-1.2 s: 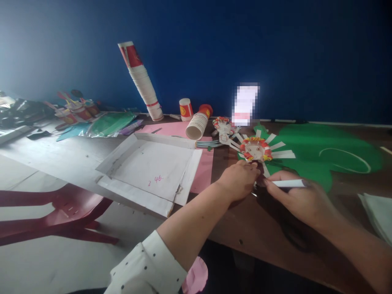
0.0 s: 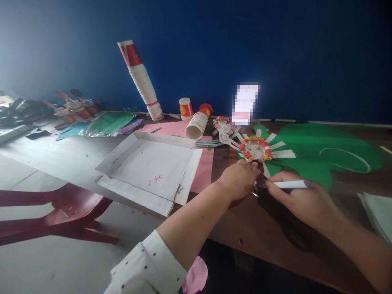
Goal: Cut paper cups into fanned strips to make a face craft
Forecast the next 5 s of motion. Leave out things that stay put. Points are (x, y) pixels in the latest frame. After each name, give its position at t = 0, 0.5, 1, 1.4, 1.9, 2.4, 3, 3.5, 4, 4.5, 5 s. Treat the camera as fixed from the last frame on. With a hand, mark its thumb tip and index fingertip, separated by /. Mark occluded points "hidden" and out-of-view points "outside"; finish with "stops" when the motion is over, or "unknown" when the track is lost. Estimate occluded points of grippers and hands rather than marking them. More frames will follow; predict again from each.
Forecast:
white marker pen: (288, 185) (293, 183) (284, 181) (281, 180) (277, 180) (276, 181) (299, 180) (303, 183) (304, 182) (303, 180) (288, 165)
left hand: (254, 179)/(258, 176) (251, 178)/(257, 176) (253, 178)/(258, 175) (250, 178)/(257, 175) (249, 177)/(256, 174) (248, 178)/(256, 173) (250, 178)/(259, 174) (253, 175)/(259, 172) (258, 174)/(258, 174) (266, 179)/(255, 176) (262, 179)/(254, 178)
right hand: (267, 180)/(271, 188) (270, 178)/(271, 183) (265, 176)/(265, 181) (263, 176)/(261, 181) (261, 176)/(258, 179) (260, 177)/(256, 178) (276, 173)/(271, 171) (281, 177)/(276, 170) (283, 175)/(275, 172) (282, 174)/(274, 171) (272, 163)/(267, 166)

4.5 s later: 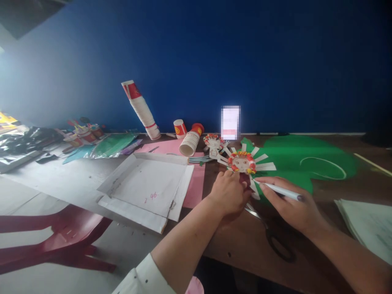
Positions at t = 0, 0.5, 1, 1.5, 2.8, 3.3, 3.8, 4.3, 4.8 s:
white marker pen: (279, 189) (267, 177) (271, 177) (283, 175) (267, 189) (266, 189) (270, 186) (270, 184) (257, 180)
right hand: (262, 185)/(256, 183) (253, 175)/(250, 178) (256, 173)/(255, 173) (264, 170)/(264, 170) (257, 183)/(257, 180) (258, 184)/(257, 180) (263, 182)/(261, 176) (256, 179)/(249, 176) (248, 178)/(247, 177)

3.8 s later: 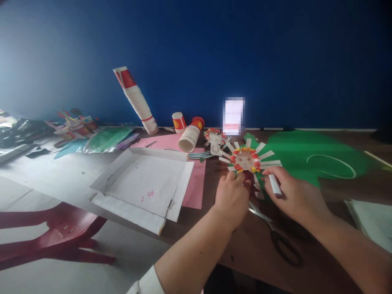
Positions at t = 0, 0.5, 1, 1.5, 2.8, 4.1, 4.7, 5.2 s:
white marker pen: (275, 185) (277, 184) (261, 179) stops
left hand: (248, 189)/(248, 186) (248, 191)/(247, 189) (249, 195)/(248, 194) stops
right hand: (267, 181)/(265, 175) (261, 178)/(254, 174) (253, 177)/(251, 175) stops

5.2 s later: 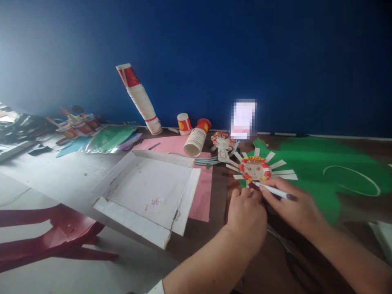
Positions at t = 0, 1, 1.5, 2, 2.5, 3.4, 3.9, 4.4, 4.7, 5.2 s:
white marker pen: (275, 190) (274, 190) (275, 191) (272, 187) (272, 189) (271, 187) (267, 183) stops
right hand: (263, 187)/(262, 187) (260, 188)/(260, 188) (261, 189)/(260, 192) (261, 187)/(259, 189) (261, 189)/(260, 192) (261, 187)/(259, 189) (259, 183)/(257, 186) (256, 183)/(256, 192) (257, 186)/(259, 195) (256, 187)/(258, 197)

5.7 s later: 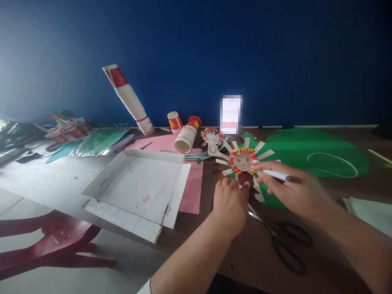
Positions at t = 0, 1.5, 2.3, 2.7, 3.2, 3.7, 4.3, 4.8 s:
white marker pen: (276, 174) (272, 202) (266, 184) (264, 183) (263, 185) (263, 186) stops
left hand: (248, 191)/(248, 186) (233, 184)/(238, 181) (231, 183)/(239, 179) (232, 183)/(238, 179) (234, 183)/(238, 181) stops
right hand: (261, 173)/(254, 171) (262, 199)/(252, 192) (252, 183)/(250, 184) (252, 182)/(250, 183) (251, 182)/(248, 185) (252, 183)/(250, 186) (252, 184)/(250, 188) (251, 188)/(249, 191)

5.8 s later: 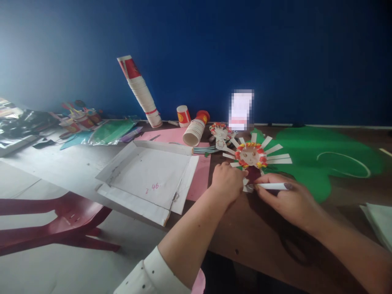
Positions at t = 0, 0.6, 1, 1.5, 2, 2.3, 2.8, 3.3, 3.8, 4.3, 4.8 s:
white marker pen: (271, 186) (290, 179) (305, 181) (336, 169) (300, 163) (297, 163) (322, 170) (297, 179) (294, 160) (295, 163) (313, 157)
right hand: (259, 184)/(255, 188) (272, 175)/(270, 178) (281, 177)/(281, 182) (310, 157)/(305, 150) (279, 158)/(286, 156) (275, 159)/(282, 156) (304, 160)/(296, 148) (282, 171)/(272, 162) (274, 156)/(283, 154) (273, 160)/(279, 157) (283, 154)/(299, 148)

